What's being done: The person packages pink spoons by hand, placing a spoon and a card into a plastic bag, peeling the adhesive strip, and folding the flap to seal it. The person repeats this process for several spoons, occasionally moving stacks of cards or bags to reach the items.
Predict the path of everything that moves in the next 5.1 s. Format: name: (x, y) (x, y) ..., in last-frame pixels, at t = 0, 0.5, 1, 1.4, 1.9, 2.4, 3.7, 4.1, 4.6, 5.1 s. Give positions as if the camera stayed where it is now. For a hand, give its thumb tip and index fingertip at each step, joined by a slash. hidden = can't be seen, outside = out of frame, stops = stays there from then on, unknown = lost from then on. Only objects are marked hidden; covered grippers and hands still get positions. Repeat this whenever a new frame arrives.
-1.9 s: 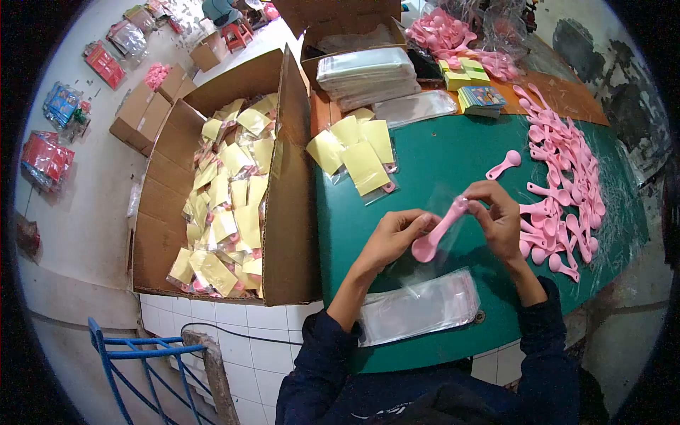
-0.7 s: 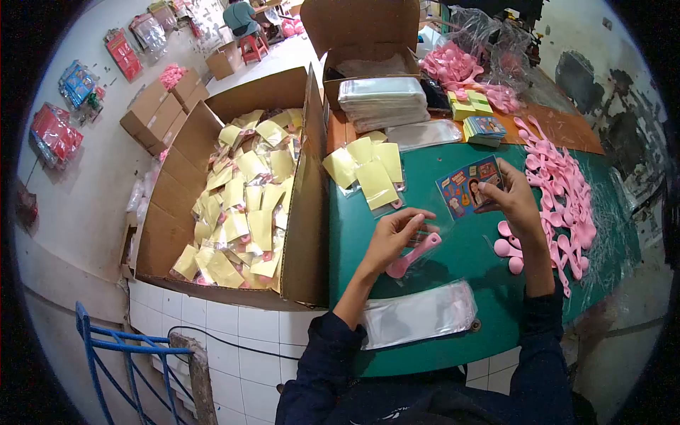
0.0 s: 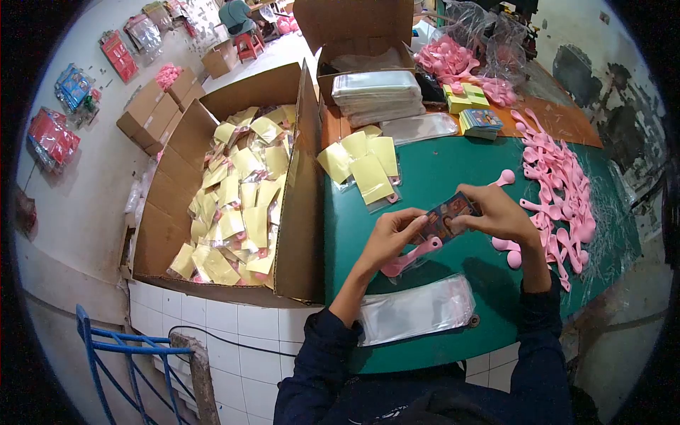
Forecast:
pink plastic spoon: (410, 257) (416, 260) (442, 226) (446, 197) hidden hidden (440, 213) (438, 221) (438, 221) (412, 205)
clear plastic bag: (416, 246) (427, 247) (449, 217) (455, 190) (424, 197) (424, 202) (430, 206) (425, 201) (424, 202) (398, 185)
picture card with yellow back: (446, 218) (433, 235) (444, 207) (445, 184) (424, 184) (424, 191) (428, 191) (425, 196) (424, 196) (398, 180)
left hand: (423, 218)/(429, 219) (433, 230)/(429, 205) (423, 223)/(414, 199) (412, 214)/(400, 186) (412, 224)/(407, 205) (415, 224)/(408, 202) (414, 228)/(418, 219) (419, 227)/(411, 227) (418, 222)/(412, 213) (432, 248)/(428, 228)
right hand: (456, 223)/(461, 205) (446, 236)/(446, 229) (466, 207)/(472, 200) (466, 190)/(467, 181) (426, 236)/(427, 223) (423, 246)/(425, 236) (448, 225)/(451, 216) (444, 221)/(446, 222) (444, 218)/(442, 211) (490, 201)/(482, 184)

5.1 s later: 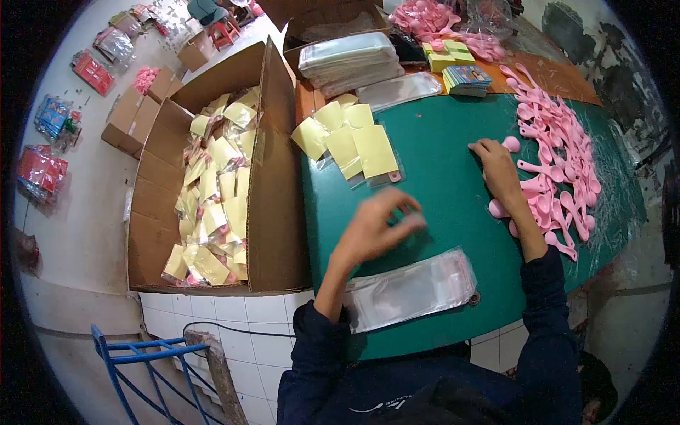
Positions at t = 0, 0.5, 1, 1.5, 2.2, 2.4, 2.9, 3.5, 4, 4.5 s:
pink plastic spoon: (506, 147) (511, 146) (514, 154) (498, 160) (440, 179) (436, 183) (447, 190) (397, 226) (151, 261) (330, 219)
clear plastic bag: (410, 290) (414, 275) (424, 257) (423, 247) (403, 233) (403, 235) (409, 237) (407, 222) (389, 184) (386, 179)
picture card with yellow back: hidden hidden hidden hidden (467, 73) (467, 73) (467, 73) (467, 73) (467, 77) (446, 110)
left hand: (419, 224)/(413, 201) (438, 260)/(435, 242) (434, 245)/(431, 236) (431, 239)/(427, 230) (418, 209)/(415, 196) (418, 207)/(417, 193) (421, 208)/(425, 203) (415, 195)/(429, 199) (387, 160)/(408, 166) (389, 152)/(402, 162)
right hand: (484, 164)/(473, 145) (495, 165)/(484, 152) (500, 164)/(491, 148) (496, 145)/(496, 136) (473, 163)/(476, 155) (468, 166)/(472, 156) (464, 171)/(468, 161) (453, 195)/(437, 195) (478, 68)/(485, 72) (469, 104)/(468, 87)

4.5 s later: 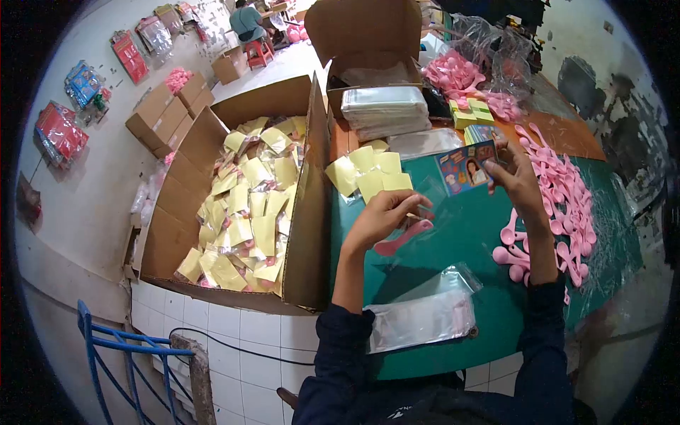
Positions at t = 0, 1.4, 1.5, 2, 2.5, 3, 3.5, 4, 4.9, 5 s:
pink plastic spoon: (403, 238) (419, 239) (419, 243) (424, 226) (418, 221) (430, 224) (420, 285) (416, 285) (409, 284) (409, 284)
clear plastic bag: (414, 221) (426, 226) (425, 229) (428, 218) (430, 217) (440, 216) (408, 267) (403, 265) stops
picture card with yellow back: (467, 168) (418, 223) (419, 224) (417, 210) (415, 210) (428, 211) (403, 258) stops
left hand: (418, 199)/(426, 208) (411, 241)/(420, 202) (410, 242)/(419, 201) (404, 235)/(405, 182) (401, 228)/(400, 170) (403, 218)/(394, 175) (399, 286)/(385, 265) (392, 314)/(386, 286) (394, 300)/(398, 288) (393, 302)/(400, 295)
right hand: (487, 165)/(487, 151) (448, 223)/(450, 217) (446, 229)/(447, 224) (450, 216)/(445, 206) (460, 230)/(449, 213) (451, 208)/(454, 210) (417, 300)/(411, 272) (413, 313)/(408, 292) (534, 226)/(532, 219) (558, 208)/(558, 198)

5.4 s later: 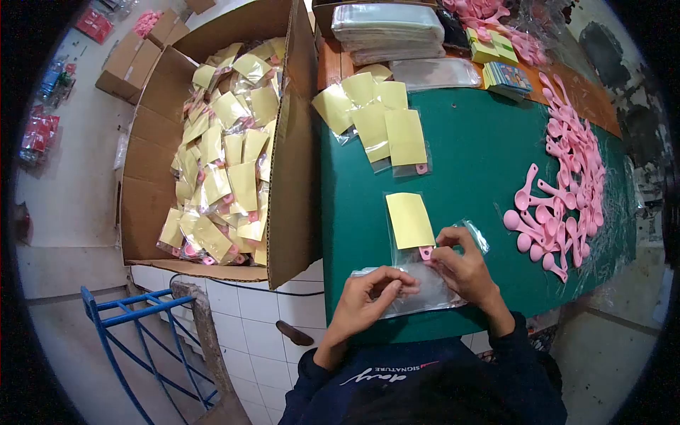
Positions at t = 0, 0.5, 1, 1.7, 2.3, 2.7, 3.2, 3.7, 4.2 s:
pink plastic spoon: (426, 253) (426, 259) (424, 260) (418, 179) (407, 156) stops
clear plastic bag: (411, 228) (411, 234) (405, 232) (404, 148) (393, 129) stops
picture card with yellow back: (410, 221) (410, 227) (405, 227) (403, 142) (392, 124) stops
pink plastic spoon: (522, 226) (522, 226) (522, 226) (518, 223) (528, 213) (477, 229) (466, 241) (473, 230) (445, 252)
clear plastic bag: (442, 256) (442, 256) (442, 256) (442, 256) (427, 258) (424, 263) (422, 264) (423, 261) (435, 260)
left hand: (398, 282)/(407, 274) (399, 277)/(396, 270) (397, 266)/(389, 259) (397, 195)/(389, 163) (441, 248)/(436, 236) (432, 252)/(425, 236) (433, 250)/(434, 234) (434, 251)/(433, 238) (441, 251)/(448, 239)
right hand: (430, 267)/(433, 254) (434, 268)/(437, 261) (431, 250)/(436, 247) (514, 227)/(517, 206) (522, 230)/(526, 212) (495, 238)/(497, 222) (492, 240)/(494, 234) (497, 234)/(499, 227) (474, 241)/(472, 231)

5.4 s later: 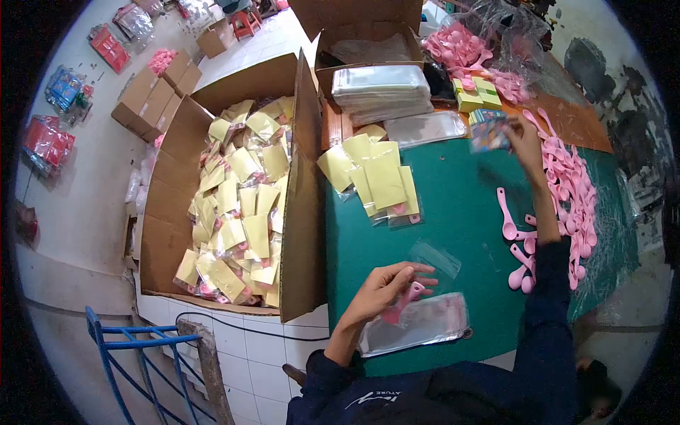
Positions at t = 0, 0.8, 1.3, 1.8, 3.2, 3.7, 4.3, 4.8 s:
pink plastic spoon: (403, 303) (408, 292) (419, 297) (430, 301) (429, 282) (429, 289) (423, 292) (438, 296)
clear plastic bag: (420, 279) (428, 276) (429, 290) (440, 293) (415, 266) (416, 272) (413, 268) (420, 281)
picture card with yellow back: (491, 135) (472, 239) (453, 284) (433, 291) (413, 257) (414, 262) (412, 263) (418, 272)
left hand: (414, 267)/(431, 271) (420, 266)/(429, 277) (428, 279)/(429, 280) (412, 312)/(415, 260) (407, 314)/(395, 277) (409, 309)/(399, 269) (407, 307)/(413, 298) (402, 319)/(408, 310)
right hand: (503, 131)/(506, 124) (489, 232)/(495, 222) (468, 275)/(473, 266) (456, 289)/(460, 280) (417, 324)/(422, 313) (424, 330)/(426, 320) (568, 198)/(568, 184) (443, 311)/(447, 301)

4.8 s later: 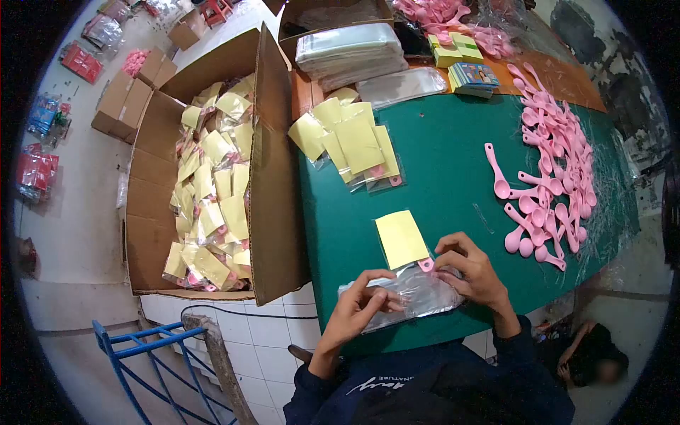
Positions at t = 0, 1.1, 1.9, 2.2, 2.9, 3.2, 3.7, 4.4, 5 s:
pink plastic spoon: (426, 265) (424, 270) (403, 184) stops
clear plastic bag: (405, 249) (400, 246) (400, 156) stops
picture card with yellow back: (402, 239) (397, 241) (400, 151) stops
pink plastic spoon: (497, 172) (497, 172) (487, 180) (454, 207) (445, 205) (434, 218) (407, 227) (385, 274) (397, 264)
clear plastic bag: hidden hidden (408, 292) (408, 289) (402, 273) (401, 272) (397, 248) (399, 252) (406, 258)
picture card with yellow back: (476, 75) (476, 75) (476, 75) (476, 75) (476, 75) (476, 75) (476, 75) (476, 76) (447, 220)
left hand: (388, 292)/(395, 282) (395, 283)/(388, 267) (425, 274)/(421, 259) (416, 262)/(410, 254) (405, 244)/(401, 229) (405, 236)/(404, 221) (392, 222)/(413, 229) (374, 233)/(399, 230) (399, 226)/(412, 228)
right hand: (434, 281)/(437, 270) (429, 263)/(422, 244) (483, 153)/(482, 147) (471, 174)/(469, 175) (459, 183)/(461, 181) (446, 195)/(449, 190) (426, 254)/(423, 199) (492, 66)/(502, 62) (470, 213)/(471, 197)

